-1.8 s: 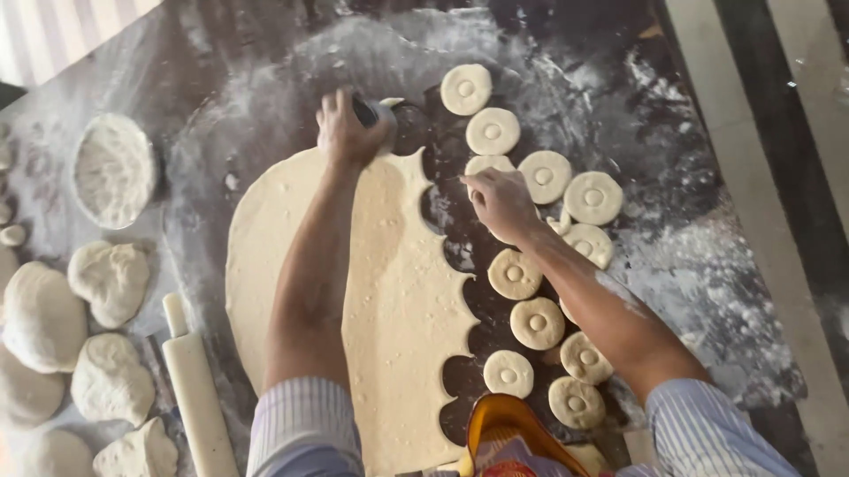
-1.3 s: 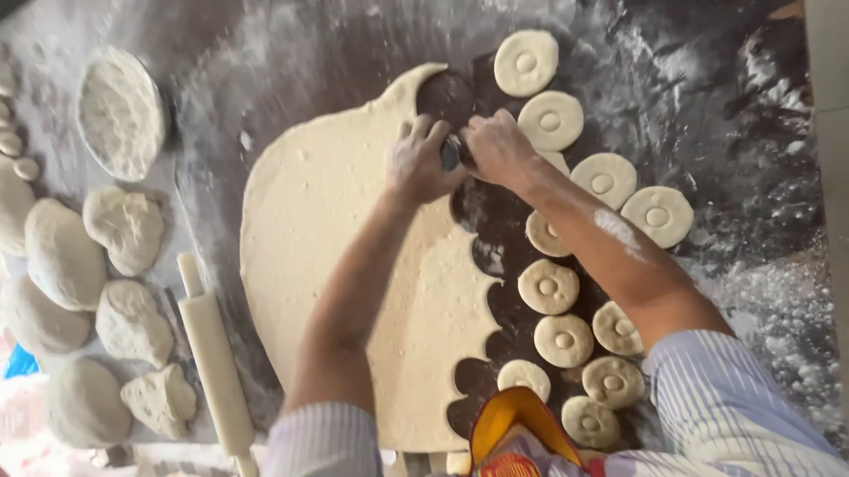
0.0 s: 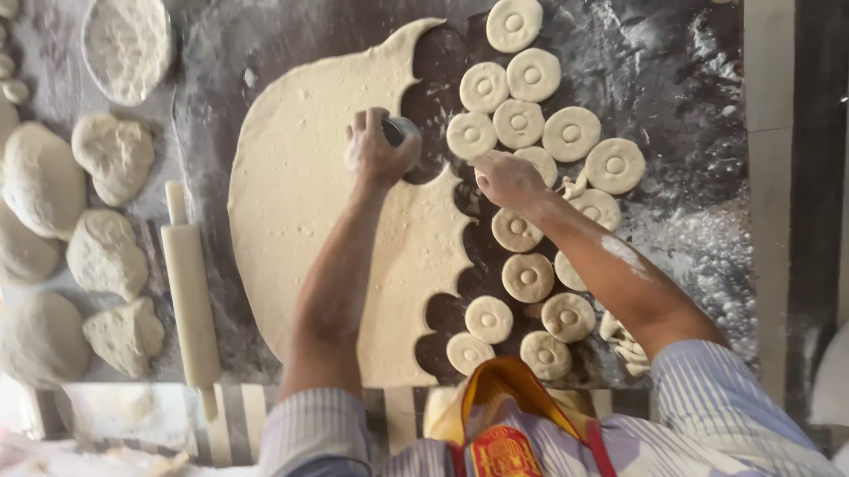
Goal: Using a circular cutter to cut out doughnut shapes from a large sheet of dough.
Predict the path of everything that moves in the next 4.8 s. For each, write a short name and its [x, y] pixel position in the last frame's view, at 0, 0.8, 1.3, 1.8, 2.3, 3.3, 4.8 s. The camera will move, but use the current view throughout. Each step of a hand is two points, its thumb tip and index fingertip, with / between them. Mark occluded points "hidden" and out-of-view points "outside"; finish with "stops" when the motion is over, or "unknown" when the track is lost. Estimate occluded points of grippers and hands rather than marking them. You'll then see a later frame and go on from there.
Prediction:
round metal dough cutter: [398, 135] [430, 193] [465, 257] [424, 270] [464, 296] [430, 334] [382, 385]
bunch of dough scraps: hidden hidden [480, 232] [490, 299] [522, 313] [475, 370] [536, 470]
round dough doughnut: hidden [464, 201] [492, 216] stops
left hand: [415, 138]/[390, 118] [440, 200]/[418, 181] [474, 268]/[462, 237] [439, 277]/[421, 253] [473, 302]/[459, 270] [436, 339]/[419, 313] [375, 375]/[370, 359]
right hand: [478, 169]/[479, 165] [486, 209]/[489, 207] [482, 241]/[482, 236] [490, 303]/[486, 290] [511, 330]/[515, 310] [469, 379]/[474, 367] outside/[534, 463]

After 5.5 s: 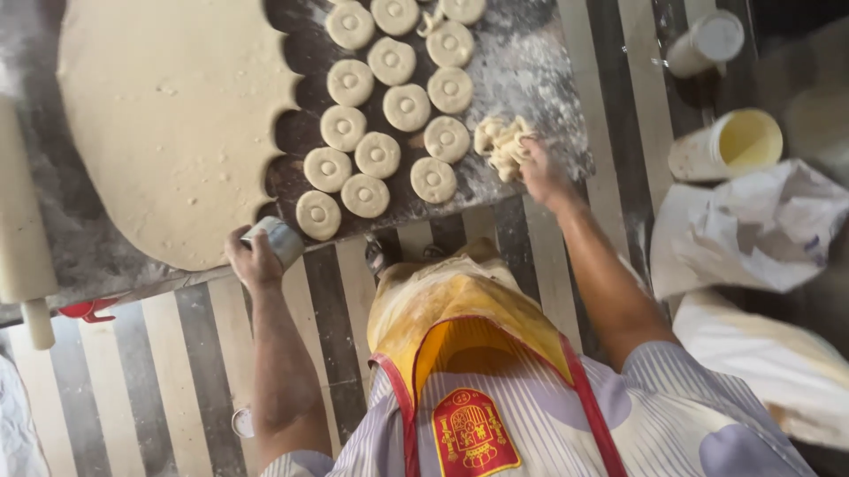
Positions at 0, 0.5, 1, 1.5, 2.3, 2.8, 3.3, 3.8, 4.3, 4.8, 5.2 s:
round metal dough cutter: [275, 242] [294, 263] [130, 281] [124, 290] [111, 274] stops
large sheet of dough: [175, 113] [175, 113] [175, 113] [175, 113] [239, 91] [233, 96] [236, 97] [229, 102] stops
left hand: [259, 233]/[246, 226] [296, 266]/[249, 257] [160, 279]/[112, 270] [147, 281]/[93, 271] [142, 274]/[90, 261] [143, 276]/[92, 262] [142, 277]/[94, 263] [144, 273]/[93, 258] [142, 276]/[93, 262] [140, 272]/[91, 255] [138, 269]/[88, 254]
right hand: [531, 156]/[527, 138] [514, 144]/[518, 132] [345, 144]/[346, 118] [310, 149]/[334, 116] [318, 89]/[332, 88] [323, 72]/[330, 63] [322, 78]/[334, 67] [208, 78]/[192, 9] [207, 104]/[206, 35] [254, 149]/[258, 102] [275, 148]/[288, 109]

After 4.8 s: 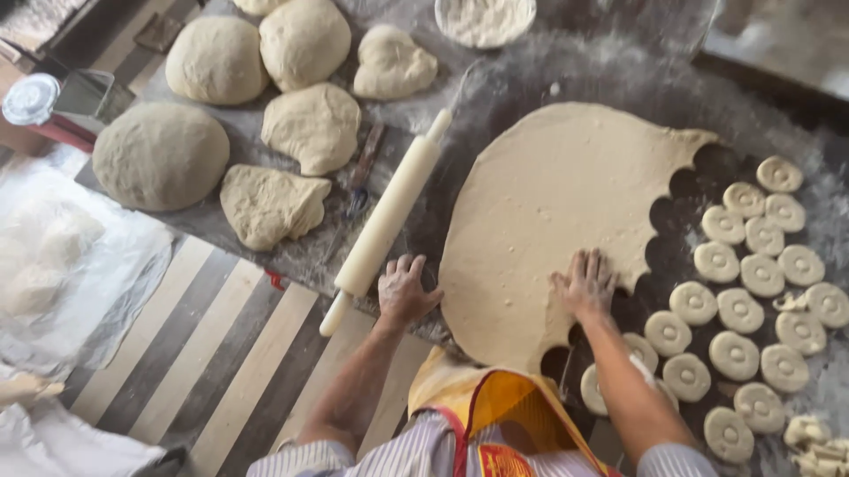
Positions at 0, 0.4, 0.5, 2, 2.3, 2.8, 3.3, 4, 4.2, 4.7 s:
round metal dough cutter: [426, 277] [426, 277] [426, 277] [426, 277] [426, 277] [426, 277] [514, 239] [736, 146] [728, 135] [758, 130]
large sheet of dough: [550, 223] [550, 223] [550, 223] [550, 223] [550, 223] [550, 223] [550, 223] [547, 194] [541, 189] [545, 194]
left hand: [439, 297]/[421, 260] [441, 293]/[422, 259] [441, 293]/[422, 258] [439, 293]/[420, 260] [440, 291]/[421, 258] [439, 289]/[424, 243] [510, 242]/[488, 211] [711, 160]/[711, 127] [703, 153]/[708, 122] [730, 148]/[740, 125]
right hand: [557, 270]/[587, 244] [574, 282]/[608, 266] [578, 288]/[614, 276] [504, 322]/[525, 289] [504, 322]/[526, 290] [548, 325]/[566, 301] [686, 326]/[683, 316] [717, 140]/[712, 127] [707, 155]/[704, 137] [728, 146]/[731, 137]

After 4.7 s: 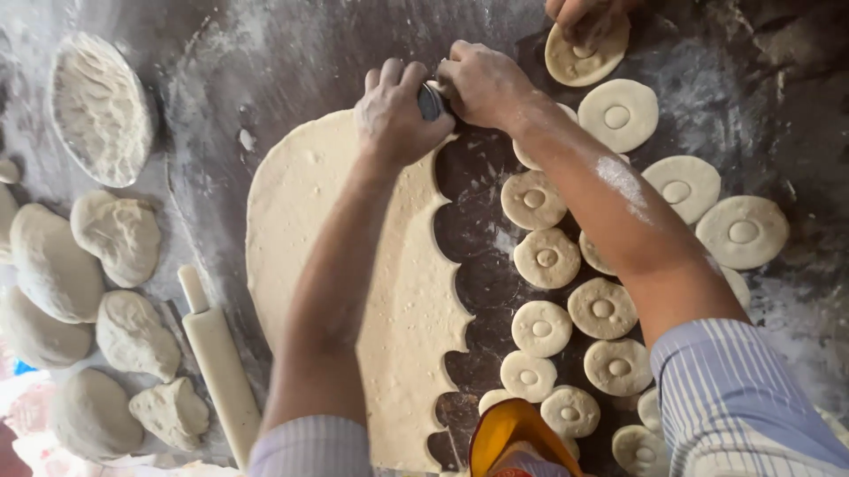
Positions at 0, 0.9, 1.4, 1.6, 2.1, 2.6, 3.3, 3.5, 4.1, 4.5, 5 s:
round metal dough cutter: [430, 102] [442, 180] [395, 180] [454, 237] [428, 217] [412, 234] [462, 254] [457, 258] [484, 316] [473, 316] [472, 357]
bunch of dough scraps: hidden hidden hidden hidden [480, 242] [479, 239] [478, 234] [503, 258] [494, 272] [515, 333] [499, 349]
left hand: [442, 122]/[424, 76] [451, 195]/[432, 155] [413, 179]/[385, 158] [451, 219]/[430, 193] [447, 217]/[414, 194] [421, 222]/[393, 203] [481, 264]/[458, 235] [472, 254]/[440, 235] [494, 322]/[476, 294] [487, 316]/[461, 287] [480, 348]/[460, 325]
right hand: [450, 96]/[441, 80] [463, 182]/[447, 165] [471, 210]/[466, 201] [469, 215]/[452, 199] [483, 237]/[484, 228] [535, 286]/[523, 267] [475, 245]/[471, 233] [498, 264]/[501, 254] [497, 311]/[490, 290] [517, 341]/[524, 324] [498, 353]/[482, 314]

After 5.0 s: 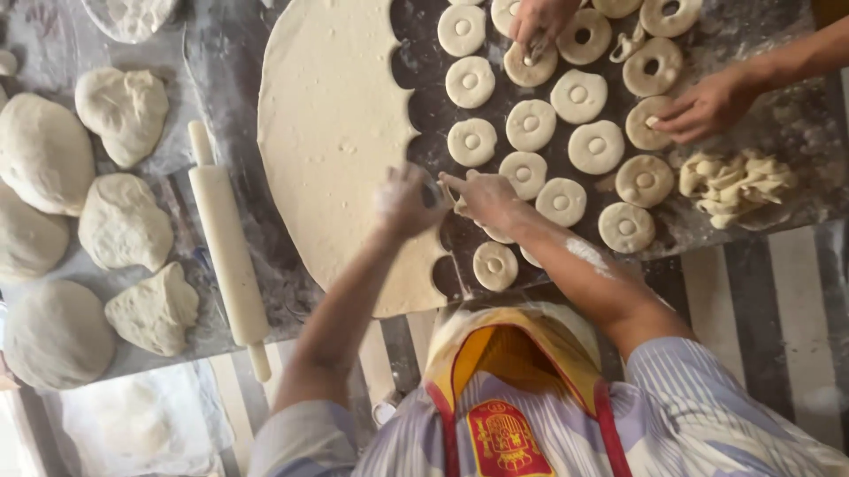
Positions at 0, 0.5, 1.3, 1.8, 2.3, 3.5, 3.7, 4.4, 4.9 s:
round metal dough cutter: [431, 196] [438, 182] [423, 250] [374, 293] [390, 318] [364, 343] [397, 368] [472, 389] [452, 393]
bunch of dough scraps: [459, 201] [483, 205] [455, 255] [442, 312] [432, 331] [616, 377] [679, 328] [682, 236] [715, 245]
left hand: [440, 195]/[422, 173] [451, 190]/[428, 166] [443, 258]/[419, 234] [386, 287]/[374, 271] [407, 324]/[390, 301] [356, 343]/[345, 328] [381, 367]/[369, 354] [452, 378]/[454, 353] [439, 379]/[444, 355]
right hand: [458, 205]/[444, 167] [483, 216]/[490, 205] [451, 264]/[455, 250] [441, 314]/[443, 298] [440, 340]/[443, 325] [641, 395]/[636, 377] [686, 343]/[689, 330] [660, 226]/[701, 175] [730, 238]/[735, 220]

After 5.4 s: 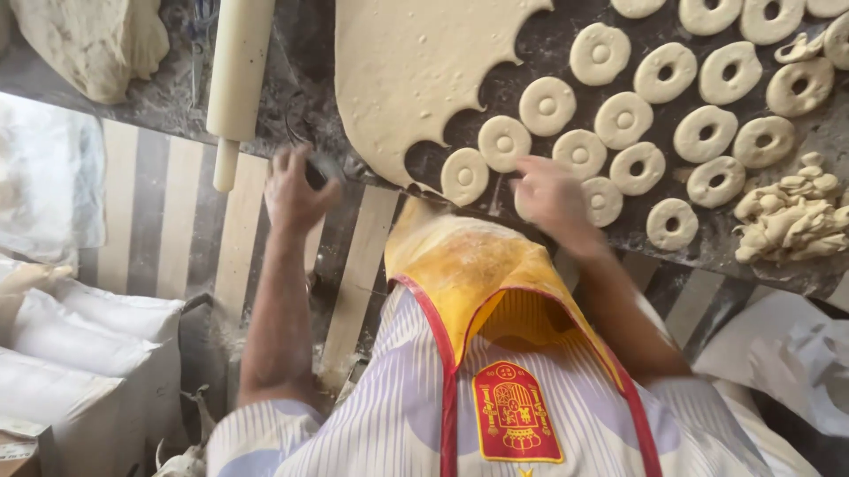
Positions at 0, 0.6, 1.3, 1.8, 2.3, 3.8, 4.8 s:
round metal dough cutter: [320, 172] [275, 132] [275, 132] [275, 132] [275, 132] [275, 132] [318, 129]
round dough doughnut: [464, 176] [455, 168] [496, 193] [476, 165] [523, 170] [508, 174] hidden
left hand: [340, 184]/[317, 151] [375, 155]/[375, 134] [411, 176]/[420, 169] [475, 174]/[472, 164] [532, 176]/[529, 167] [444, 143]/[437, 110] [314, 147]/[322, 100]
right hand: [538, 174]/[538, 157] [450, 172]/[454, 163] [511, 187]/[508, 166] [493, 164]/[477, 157] [547, 161]/[529, 154] [539, 120]/[528, 126] [352, 186]/[378, 161]

